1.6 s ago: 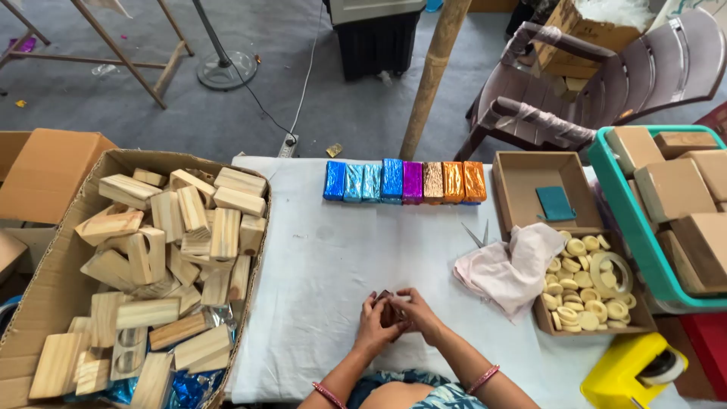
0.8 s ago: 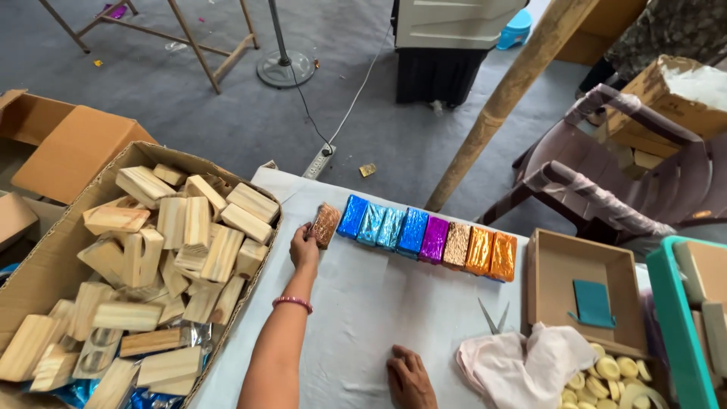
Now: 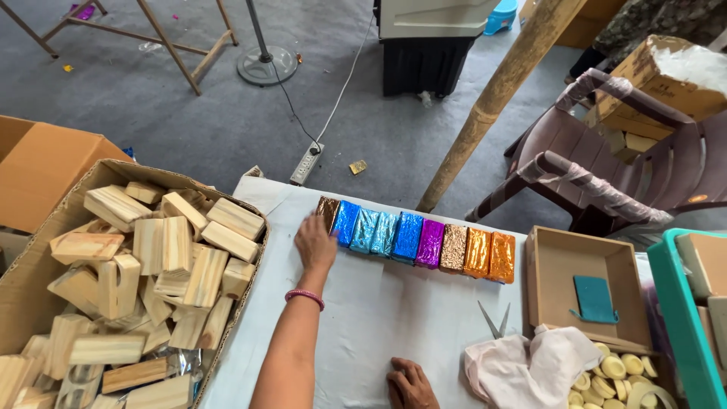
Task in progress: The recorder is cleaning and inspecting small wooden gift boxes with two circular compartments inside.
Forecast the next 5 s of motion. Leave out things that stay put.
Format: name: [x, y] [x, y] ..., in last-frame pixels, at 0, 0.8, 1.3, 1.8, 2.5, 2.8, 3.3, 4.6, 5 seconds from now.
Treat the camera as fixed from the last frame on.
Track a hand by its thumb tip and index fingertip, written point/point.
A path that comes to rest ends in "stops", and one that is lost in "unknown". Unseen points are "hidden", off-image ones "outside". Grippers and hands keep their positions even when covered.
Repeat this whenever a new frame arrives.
brown foil-wrapped box: [326, 214] [303, 247] stops
wooden box with swivel lid: [135, 375] [135, 375] [174, 328] [210, 286] [265, 348] [349, 388] [372, 390] [362, 378] [350, 381]
pale pink cloth: [529, 368] [529, 368] [529, 368] [529, 368] [426, 389] [412, 389] [435, 402] [421, 379] [396, 374]
left hand: [336, 231]/[319, 211] [374, 274]/[373, 240] [231, 286]/[228, 270] [199, 305]/[194, 295] [239, 361]/[256, 334] outside/[345, 374] [353, 393]/[372, 382] [344, 383]/[360, 367] [330, 373]/[353, 374]
right hand: [390, 381]/[390, 376] [391, 376]/[390, 369] [439, 373]/[441, 364] [449, 404]/[456, 381] [428, 391]/[421, 384] outside/[421, 397] outside outside/[398, 395] [405, 404]/[407, 386]

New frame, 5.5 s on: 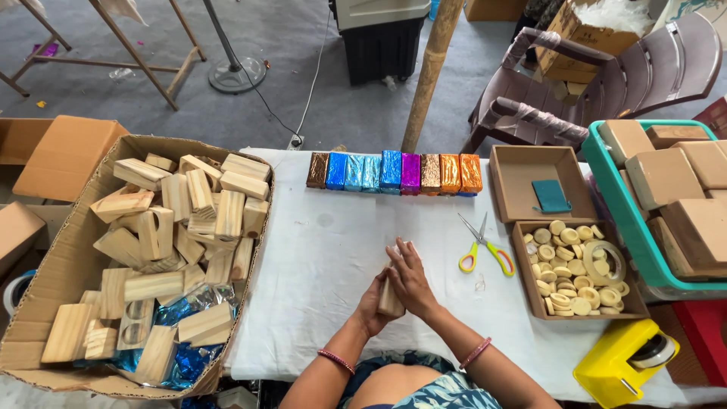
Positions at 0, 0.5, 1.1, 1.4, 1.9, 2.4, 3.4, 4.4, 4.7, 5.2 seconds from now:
wooden box with swivel lid: [390, 297] [392, 296] [393, 289] [373, 265] [389, 263] [400, 263] [388, 270] [394, 275] [384, 295] [391, 286]
pale pink cloth: [411, 257] [425, 253] [421, 246] [397, 262] [399, 270] [394, 286] [381, 280] [395, 284] [403, 268] [465, 257]
left hand: [384, 269]/[403, 272] [384, 268]/[404, 271] [380, 269]/[400, 269] [372, 265]/[396, 260] [375, 267]/[398, 264] [407, 279]/[387, 253] [390, 313]/[363, 274] [388, 311]/[373, 285] stops
right hand: [389, 273]/[386, 251] [390, 267]/[385, 251] [396, 273]/[392, 261] [377, 297]/[372, 277] [381, 296]/[374, 281] [421, 259]/[389, 258] [380, 312]/[374, 285] [388, 316]/[391, 291] [398, 299]/[399, 273] [457, 274]/[462, 260]

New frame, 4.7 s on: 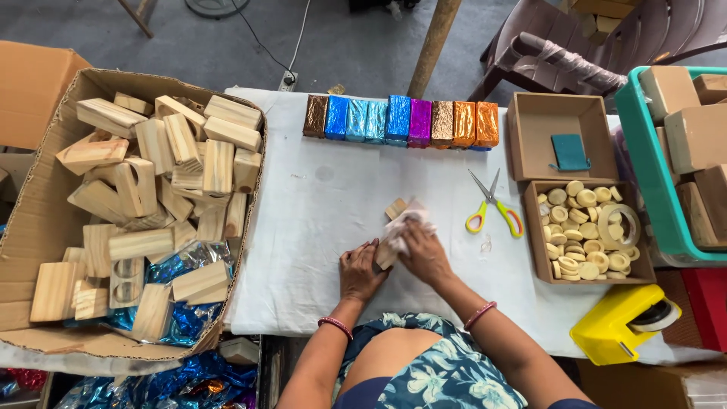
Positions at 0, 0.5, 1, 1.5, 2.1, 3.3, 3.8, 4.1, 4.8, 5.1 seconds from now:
wooden box with swivel lid: [385, 251] [392, 243] [398, 229] [400, 231] [379, 226] [408, 224] [404, 229] [395, 226] [403, 249] [406, 244]
pale pink cloth: [407, 225] [471, 214] [383, 247] [389, 246] [412, 228] [410, 222] [411, 227] [418, 247] [418, 200] [434, 203]
left hand: [391, 268]/[375, 242] [389, 267]/[375, 239] [388, 261]/[377, 237] [392, 262]/[377, 230] [383, 230]/[382, 217] [398, 222]/[409, 213] [394, 217]/[407, 217] [382, 212]/[398, 205] [393, 221]/[408, 216] [396, 227]/[412, 221]
right hand: [400, 255]/[401, 229] [461, 231]/[467, 217] [385, 283]/[375, 256] [390, 278]/[385, 254] [416, 257]/[411, 233] [411, 235]/[413, 223] [415, 235]/[407, 226] [409, 234]/[405, 225] [413, 227]/[412, 204] [423, 228]/[430, 206]

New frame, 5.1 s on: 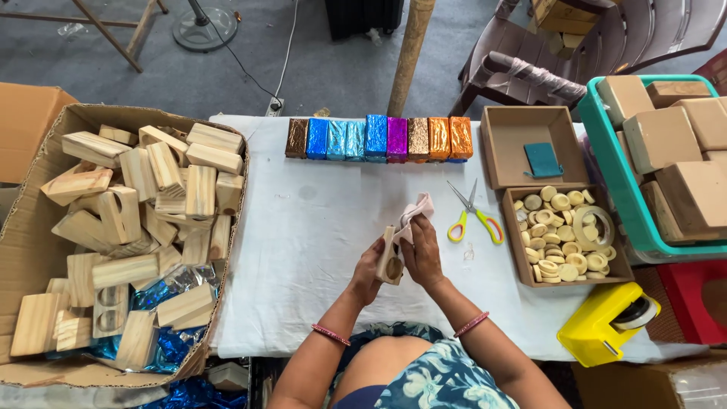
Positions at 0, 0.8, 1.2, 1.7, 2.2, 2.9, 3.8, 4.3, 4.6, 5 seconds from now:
wooden box with swivel lid: [391, 257] [395, 260] [370, 241] [372, 247] [392, 226] [381, 236] [387, 269] [383, 263] [377, 238] [378, 255]
pale pink cloth: [415, 215] [419, 217] [436, 223] [443, 229] [373, 230] [373, 257] [396, 222] [386, 241] [375, 250] [403, 252]
yellow-handled scissors: [469, 208] [469, 208] [469, 208] [481, 197] [479, 208] stops
left hand: [380, 240]/[396, 233] [386, 241]/[402, 241] [350, 231]/[372, 231] [354, 237]/[374, 238] [375, 240]/[388, 231] [366, 229]/[384, 227] [378, 241]/[397, 249] [371, 244]/[392, 243] [359, 232]/[386, 229] [360, 236]/[386, 233]
right hand: [406, 240]/[411, 218] [406, 245]/[411, 222] [432, 237]/[430, 220] [431, 241]/[431, 223] [371, 260]/[363, 242] [380, 279]/[376, 278] [391, 238]/[392, 217] [388, 250]/[390, 225] [375, 281]/[364, 264] [406, 274]/[400, 266]

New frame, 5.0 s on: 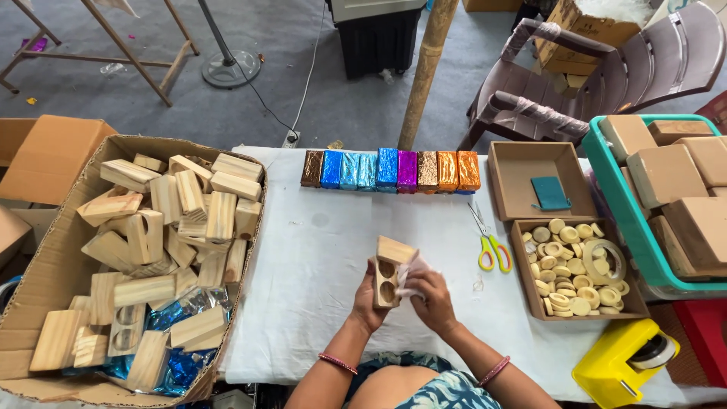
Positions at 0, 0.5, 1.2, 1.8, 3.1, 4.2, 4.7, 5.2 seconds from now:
wooden box with swivel lid: [386, 279] [388, 266] [381, 272] [383, 270] [366, 261] [372, 268] [383, 277] [388, 275]
pale pink cloth: [411, 277] [405, 322] [381, 299] [386, 292] [391, 274] [403, 297] [421, 253] [425, 243]
left hand: [368, 261]/[394, 258] [388, 260]/[383, 248] [361, 258]/[376, 255] [365, 261]/[386, 261] [347, 240]/[372, 242] [354, 247]/[375, 255] [373, 258]/[385, 257] [384, 260]/[390, 251]
right hand: [414, 299]/[408, 291] [397, 301]/[388, 298] [397, 310]/[379, 309] [391, 303]/[386, 273] [392, 285]/[387, 275] [404, 293]/[391, 284] [428, 269]/[417, 248] [414, 259]/[411, 235]

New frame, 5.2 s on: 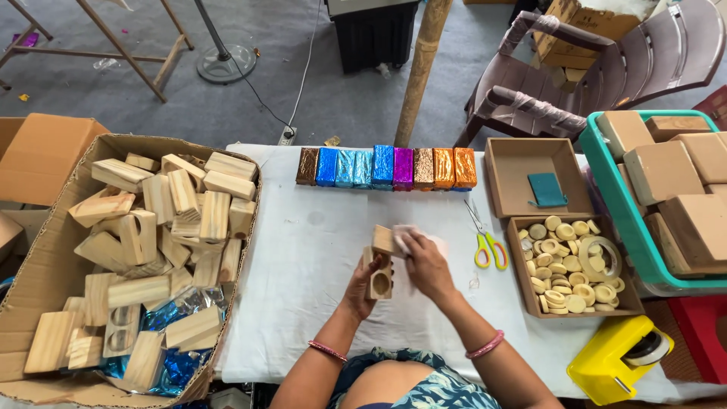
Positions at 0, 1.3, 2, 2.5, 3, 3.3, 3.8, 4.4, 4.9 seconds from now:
wooden box with swivel lid: [381, 273] [381, 269] [365, 268] [385, 278] [378, 270] [379, 277] [375, 287] [370, 276] [365, 259]
pale pink cloth: [417, 241] [382, 285] [384, 312] [399, 266] [389, 306] [401, 265] [386, 282] [385, 280] [374, 272]
left hand: [376, 258]/[382, 248] [367, 255]/[386, 253] [362, 254]/[361, 239] [387, 263]/[391, 247] [371, 253]/[376, 238] [368, 253]/[388, 246] [373, 258]/[396, 259] [358, 258]/[373, 242] [356, 255]/[374, 239]
right hand: [406, 257]/[404, 233] [381, 278]/[384, 257] [382, 298]/[378, 276] [411, 251]/[416, 233] [399, 270]/[393, 274] [407, 255]/[414, 236] [380, 275]/[379, 248] [383, 289]/[381, 264] [373, 294]/[372, 267]

